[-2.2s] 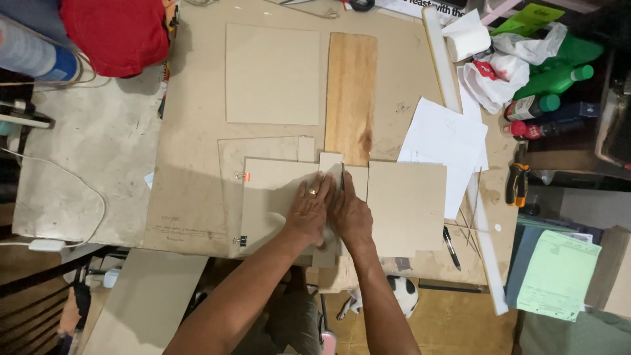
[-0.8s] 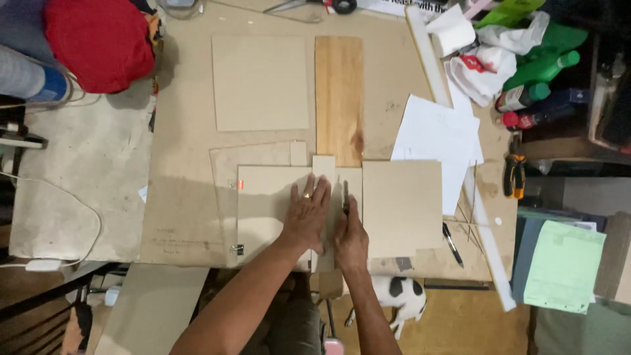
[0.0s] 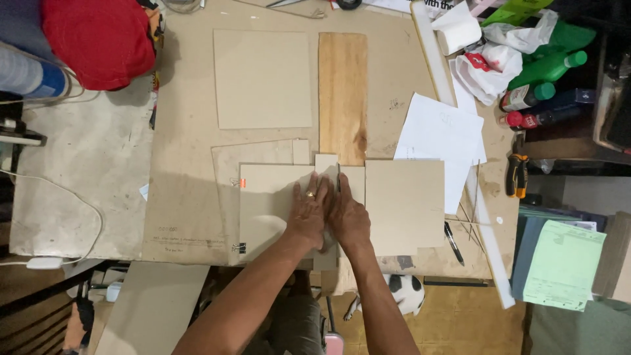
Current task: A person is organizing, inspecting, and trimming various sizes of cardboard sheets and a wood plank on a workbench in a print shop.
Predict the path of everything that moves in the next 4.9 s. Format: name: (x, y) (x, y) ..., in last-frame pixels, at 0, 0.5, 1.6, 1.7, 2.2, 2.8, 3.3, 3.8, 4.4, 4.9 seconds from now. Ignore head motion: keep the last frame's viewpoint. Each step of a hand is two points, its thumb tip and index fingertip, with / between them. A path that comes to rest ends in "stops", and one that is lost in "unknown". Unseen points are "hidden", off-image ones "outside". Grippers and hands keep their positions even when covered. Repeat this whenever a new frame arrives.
utility knife: (339, 182) (337, 248) (341, 186) (340, 185) (339, 178) (342, 182) (339, 181) (337, 191) (336, 281) (356, 229)
left hand: (309, 241)/(330, 187) (316, 251)/(331, 186) (316, 250)/(331, 185) (316, 249)/(331, 184) (318, 222)/(332, 182) (317, 251)/(330, 185) (314, 244)/(330, 188) (308, 238)/(334, 188) (321, 256)/(330, 184) (319, 252)/(333, 184)
right hand: (334, 197)/(337, 172) (337, 270)/(342, 243) (336, 206)/(346, 181) (335, 201)/(344, 177) (336, 196)/(340, 172) (338, 198)/(345, 176) (336, 196)/(341, 176) (336, 208)/(338, 184) (335, 305)/(341, 275) (351, 250)/(363, 225)

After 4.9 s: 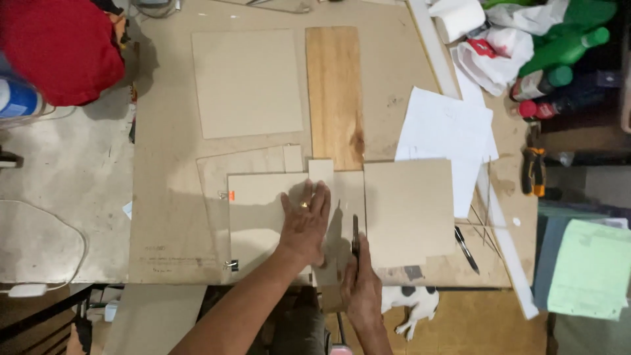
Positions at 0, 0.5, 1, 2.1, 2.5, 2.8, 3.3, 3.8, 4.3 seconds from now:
utility knife: (355, 239) (334, 192) (332, 190) (336, 297) (347, 265) (358, 234) (334, 194) (334, 191) (332, 226)
cardboard sheet: hidden hidden hidden (347, 214) (347, 214) (360, 200) (361, 205) stops
left hand: (316, 266)/(327, 191) (312, 258)/(325, 191) (311, 258)/(324, 192) (319, 269)/(323, 190) (319, 270)/(324, 190) (318, 270)/(323, 190) (313, 263)/(324, 192) (314, 247)/(327, 201) (312, 261)/(327, 197)
right hand: (350, 263)/(363, 234) (332, 211)/(338, 186) (329, 210)/(335, 184) (335, 322)/(343, 287) (346, 293)/(353, 264) (358, 258)/(364, 233) (334, 213)/(338, 190) (333, 209)/(335, 185) (331, 248)/(331, 219)

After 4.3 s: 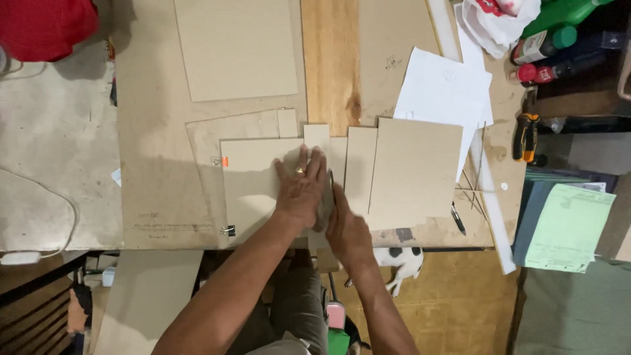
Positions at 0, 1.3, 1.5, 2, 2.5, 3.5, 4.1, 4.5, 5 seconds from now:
utility knife: (332, 190) (334, 161) (334, 160) (334, 155) (334, 240) (334, 161) (333, 159) (333, 202) (335, 259)
left hand: (312, 224)/(327, 162) (314, 229)/(325, 159) (313, 228)/(324, 159) (314, 216)/(329, 160) (319, 234)/(324, 158) (314, 231)/(326, 159) (313, 220)/(328, 165) (305, 222)/(325, 161) (318, 237)/(323, 159)
right hand: (331, 211)/(331, 184) (331, 180)/(337, 155) (330, 177)/(336, 152) (332, 176)/(334, 149) (334, 266)/(339, 238) (332, 180)/(339, 155) (338, 175)/(330, 153) (334, 226)/(336, 196) (332, 285)/(339, 258)

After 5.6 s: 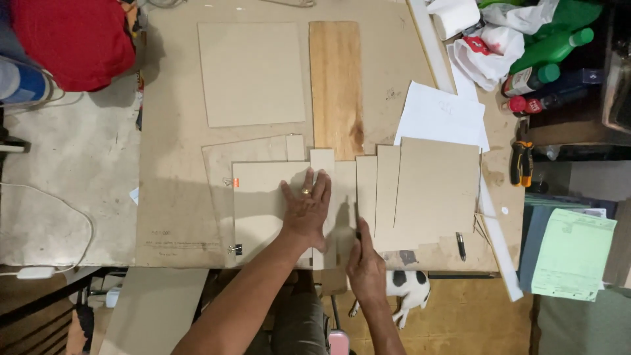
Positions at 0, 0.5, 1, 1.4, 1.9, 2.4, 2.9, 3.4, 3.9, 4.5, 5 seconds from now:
utility knife: (358, 223) (337, 178) (336, 178) (336, 202) (337, 274) (350, 272) (339, 184) (336, 179) (337, 212) (338, 279) (344, 197)
left hand: (323, 256)/(327, 179) (316, 248)/(327, 184) (313, 245)/(326, 187) (313, 243)/(329, 181) (322, 256)/(328, 180) (322, 256)/(328, 180) (320, 252)/(329, 182) (318, 250)/(329, 185) (313, 248)/(329, 183) (320, 256)/(327, 180) (321, 254)/(328, 183)
right hand: (356, 243)/(363, 219) (338, 198)/(342, 173) (334, 201)/(338, 169) (339, 232)/(342, 200) (338, 303)/(344, 273) (348, 295)/(353, 268) (336, 201)/(343, 177) (336, 200)/(340, 177) (339, 234)/(339, 205) (336, 304)/(344, 277) (340, 219)/(348, 193)

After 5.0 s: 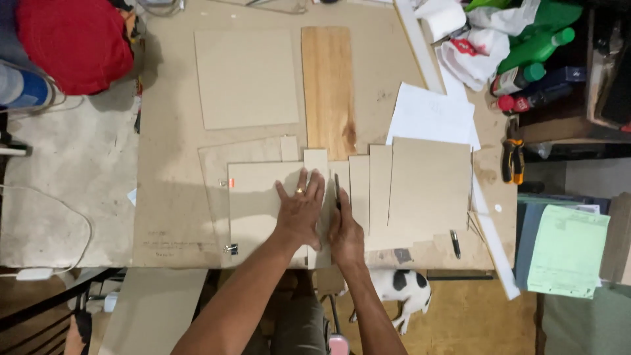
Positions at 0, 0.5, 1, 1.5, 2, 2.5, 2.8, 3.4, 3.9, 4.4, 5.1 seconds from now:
utility knife: (338, 194) (330, 177) (329, 193) (334, 269) (346, 256) (351, 196) (332, 180) (328, 177) (331, 250) (339, 275) (330, 181)
cardboard sheet: (342, 179) (342, 179) (342, 179) (342, 179) (342, 179) (352, 174) (353, 201) stops
right hand: (334, 215)/(342, 190) (328, 195)/(333, 172) (326, 220)/(331, 186) (334, 299)/(339, 266) (341, 277)/(349, 250) (349, 216)/(353, 193) (331, 200)/(336, 177) (327, 204)/(331, 170) (334, 283)/(338, 249) (338, 298)/(344, 267) (328, 200)/(334, 177)

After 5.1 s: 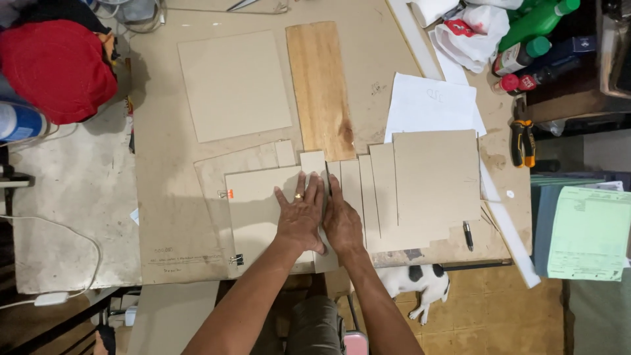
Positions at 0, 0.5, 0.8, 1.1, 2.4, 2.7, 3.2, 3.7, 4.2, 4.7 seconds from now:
utility knife: (329, 183) (334, 219) (342, 278) (353, 246) (373, 239) (459, 278) (495, 218) (485, 209) stops
left hand: (322, 254)/(321, 183) (319, 255)/(321, 184) (323, 258)/(322, 181) (325, 258)/(322, 182) (321, 258)/(320, 183) (323, 260)/(320, 182) (337, 325)/(333, 330) outside (324, 354)/(319, 345) unknown
right hand: (329, 203)/(333, 178) (339, 250)/(336, 215) (340, 306)/(348, 276) (348, 268)/(355, 240) (373, 266)/(382, 236) (452, 275)/(466, 263) (487, 228)/(506, 217) (487, 221)/(488, 220) (488, 224)/(499, 215) (487, 222)/(503, 215)

